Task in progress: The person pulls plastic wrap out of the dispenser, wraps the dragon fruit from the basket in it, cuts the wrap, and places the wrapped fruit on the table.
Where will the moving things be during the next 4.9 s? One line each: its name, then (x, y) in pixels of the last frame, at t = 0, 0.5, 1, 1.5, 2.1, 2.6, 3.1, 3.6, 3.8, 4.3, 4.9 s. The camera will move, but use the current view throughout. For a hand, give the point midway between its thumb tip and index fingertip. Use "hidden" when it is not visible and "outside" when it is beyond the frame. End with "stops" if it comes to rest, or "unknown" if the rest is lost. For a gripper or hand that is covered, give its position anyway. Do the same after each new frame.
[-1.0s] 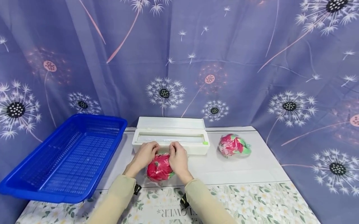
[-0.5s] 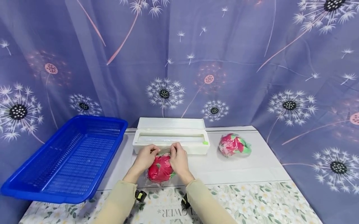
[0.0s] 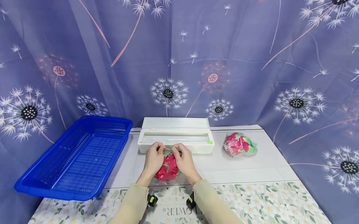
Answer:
plastic-wrapped dragon fruit: (167, 168) (167, 168) (166, 171) (168, 169) (171, 167) (170, 168) (168, 165) (175, 170) stops
left hand: (166, 148) (165, 152) (165, 154) (163, 151) (173, 164) (174, 162) (167, 151) (173, 165) (173, 166) (170, 161) (171, 170)
right hand: (174, 149) (174, 152) (170, 159) (175, 153) (178, 166) (177, 164) (177, 162) (187, 170) (188, 172) (197, 162) (195, 166)

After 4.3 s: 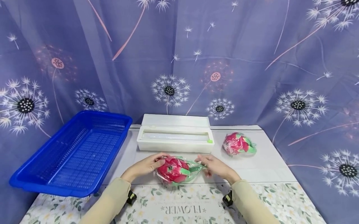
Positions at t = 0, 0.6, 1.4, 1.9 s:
plastic-wrapped dragon fruit: (176, 170) (176, 170) (202, 171) hidden
left hand: (170, 159) (170, 169) (200, 169) unknown
right hand: (197, 161) (195, 165) (221, 171) unknown

